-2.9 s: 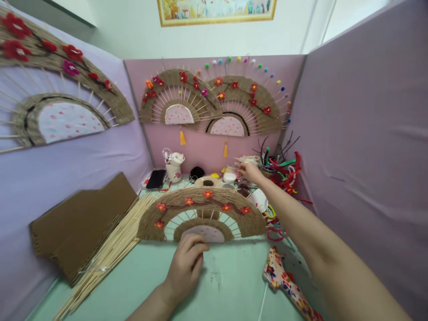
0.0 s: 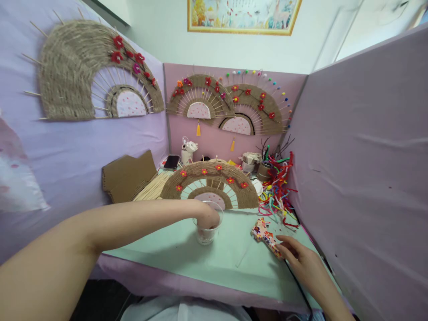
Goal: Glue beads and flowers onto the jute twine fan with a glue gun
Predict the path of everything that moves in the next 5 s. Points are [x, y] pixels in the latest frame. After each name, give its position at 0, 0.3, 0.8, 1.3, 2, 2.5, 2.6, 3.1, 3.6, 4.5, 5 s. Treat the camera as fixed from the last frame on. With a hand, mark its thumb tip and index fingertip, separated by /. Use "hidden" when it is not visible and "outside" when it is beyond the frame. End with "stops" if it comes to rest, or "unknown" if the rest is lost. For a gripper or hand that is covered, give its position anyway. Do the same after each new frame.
floral-patterned glue gun: [264, 235] [264, 235] [264, 235] [264, 235] [264, 235] [264, 235] [264, 235] [262, 233] [297, 222] [242, 246] [239, 245]
small white bead: hidden hidden hidden [228, 229] [229, 232] [220, 225] [218, 223] [208, 216] [202, 209] [209, 219] [208, 221]
left hand: [203, 232]/[204, 231] [221, 207]/[223, 206] [226, 216]/[223, 215] [231, 230]/[226, 226] [230, 229]/[226, 228] [219, 225]/[215, 223] [218, 223]/[213, 222] [205, 215]/[203, 213] [200, 208]/[198, 207] [208, 218]/[205, 218] [209, 221]/[206, 219]
right hand: [278, 243]/[274, 239] [267, 236]/[263, 231] [233, 224]/[227, 216] [234, 233]/[230, 228] [236, 238]/[231, 232] [265, 231]/[263, 226] [269, 237]/[269, 230] [265, 239]/[267, 230] [294, 229]/[288, 229] [237, 256]/[228, 267] [234, 256]/[224, 259]

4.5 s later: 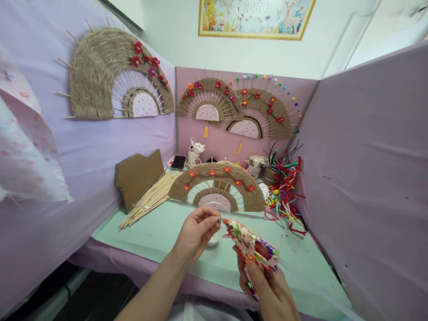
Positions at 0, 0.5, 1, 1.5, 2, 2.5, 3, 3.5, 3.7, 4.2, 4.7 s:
floral-patterned glue gun: [253, 247] [245, 247] [243, 248] stops
right hand: [248, 256]/[238, 266] [245, 256]/[233, 259] [245, 257]/[232, 260] [245, 256]/[232, 259] [245, 256]/[233, 259] [245, 257]/[234, 260] stops

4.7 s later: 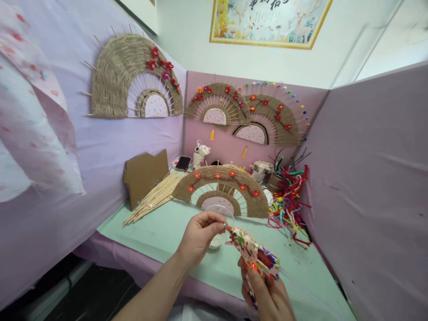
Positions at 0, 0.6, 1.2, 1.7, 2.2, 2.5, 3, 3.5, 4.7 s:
floral-patterned glue gun: [254, 252] [288, 274] [295, 262] [294, 261] [293, 259] [293, 259] [291, 257] stops
small white bead: [225, 225] [217, 207] [215, 153] [219, 157] stops
left hand: [227, 224]/[224, 223] [217, 206]/[214, 204] [217, 156]/[214, 155] [221, 159]/[220, 158] stops
right hand: [249, 263]/[237, 267] [267, 279]/[254, 277] [280, 265]/[265, 260] [280, 263]/[267, 256] [281, 261]/[267, 256] [282, 260]/[267, 256] [281, 260]/[264, 253] [280, 259]/[264, 252] [276, 261]/[262, 252]

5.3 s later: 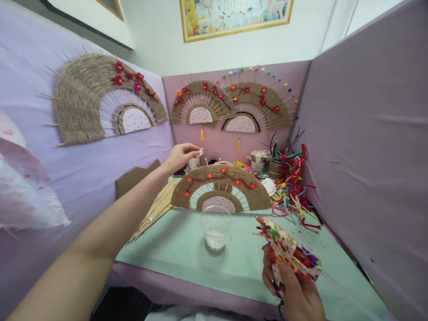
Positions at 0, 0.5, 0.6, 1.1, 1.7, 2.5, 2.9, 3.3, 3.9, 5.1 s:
floral-patterned glue gun: [289, 249] [292, 251] [293, 251] [288, 249] [283, 198] [250, 160] stops
small white bead: hidden hidden hidden hidden [205, 192] [193, 202] stops
left hand: [202, 154]/[202, 152] [213, 232]/[216, 241] [214, 231]/[215, 238] [221, 233]/[218, 236] [204, 193]/[205, 190] [193, 202]/[191, 200] stops
right hand: [276, 257]/[263, 250] [280, 257]/[266, 251] [279, 258]/[266, 251] [276, 255]/[264, 253] [276, 202]/[273, 210] [246, 157]/[252, 168] stops

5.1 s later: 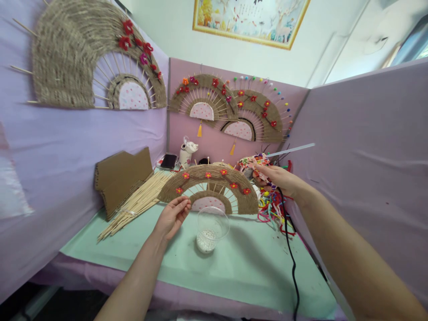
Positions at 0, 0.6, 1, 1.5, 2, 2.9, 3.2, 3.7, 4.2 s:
floral-patterned glue gun: [255, 166] [255, 166] [259, 168] [291, 212] [295, 245] [293, 250] stops
small white bead: [189, 200] [189, 200] [189, 200] [225, 155] [248, 153] [250, 154] [249, 154] [240, 159] [240, 162]
left hand: [188, 201]/[186, 198] [188, 201]/[186, 198] [188, 200]/[186, 198] [227, 155]/[222, 152] [252, 154]/[246, 153] [249, 155]/[248, 153] [250, 155]/[248, 153] [239, 158]/[239, 159] [237, 162]/[239, 165]
right hand: [253, 165]/[256, 177] [253, 165]/[256, 178] [257, 166]/[260, 178] [292, 216]/[283, 223] [295, 248]/[281, 256] [295, 255]/[279, 265] [293, 256]/[281, 272] [292, 256]/[275, 264] [292, 256]/[288, 276]

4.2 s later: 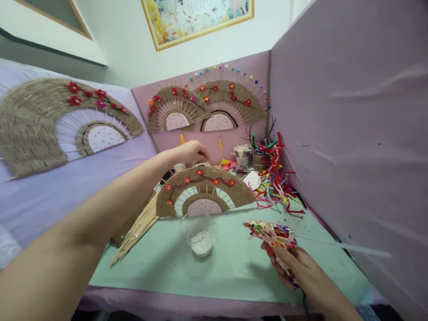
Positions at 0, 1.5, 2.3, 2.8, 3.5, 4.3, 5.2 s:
small white bead: [209, 160] [211, 159] [208, 160] [208, 159] [199, 162] [186, 166] [186, 166]
left hand: [205, 161]/[209, 162] [204, 160]/[211, 160] [205, 158]/[207, 160] [205, 159]/[207, 160] [193, 168]/[194, 169] [149, 230]/[156, 225] [190, 239]/[192, 249]
right hand: [272, 243]/[277, 265] [272, 245]/[275, 268] [270, 245]/[273, 266] [270, 245]/[272, 265] [272, 247]/[267, 259] [263, 246]/[264, 259] [273, 236]/[278, 253]

